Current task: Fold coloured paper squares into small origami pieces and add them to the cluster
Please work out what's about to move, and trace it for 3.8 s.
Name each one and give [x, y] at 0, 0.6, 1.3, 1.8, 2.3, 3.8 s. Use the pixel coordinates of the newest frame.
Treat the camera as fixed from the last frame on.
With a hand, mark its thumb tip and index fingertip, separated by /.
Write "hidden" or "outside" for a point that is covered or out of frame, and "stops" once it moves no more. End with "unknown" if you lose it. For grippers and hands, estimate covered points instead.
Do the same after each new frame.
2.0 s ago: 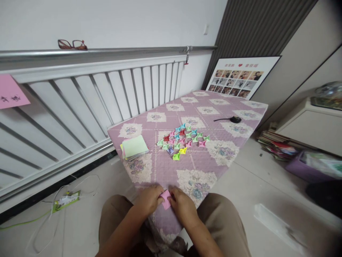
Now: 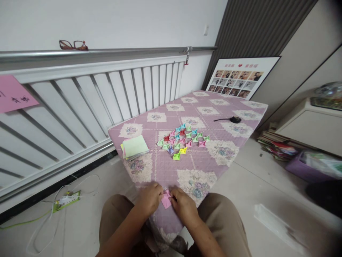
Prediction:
left hand: [161, 195]/[162, 196] [162, 195]/[161, 198] [159, 199]/[160, 201] [160, 202]/[162, 202] [160, 207]/[166, 201] [161, 197]/[161, 192]
right hand: [173, 197]/[170, 197] [172, 197]/[171, 200] [173, 201]/[169, 203] [173, 202]/[170, 202] [174, 207]/[169, 202] [173, 197]/[172, 193]

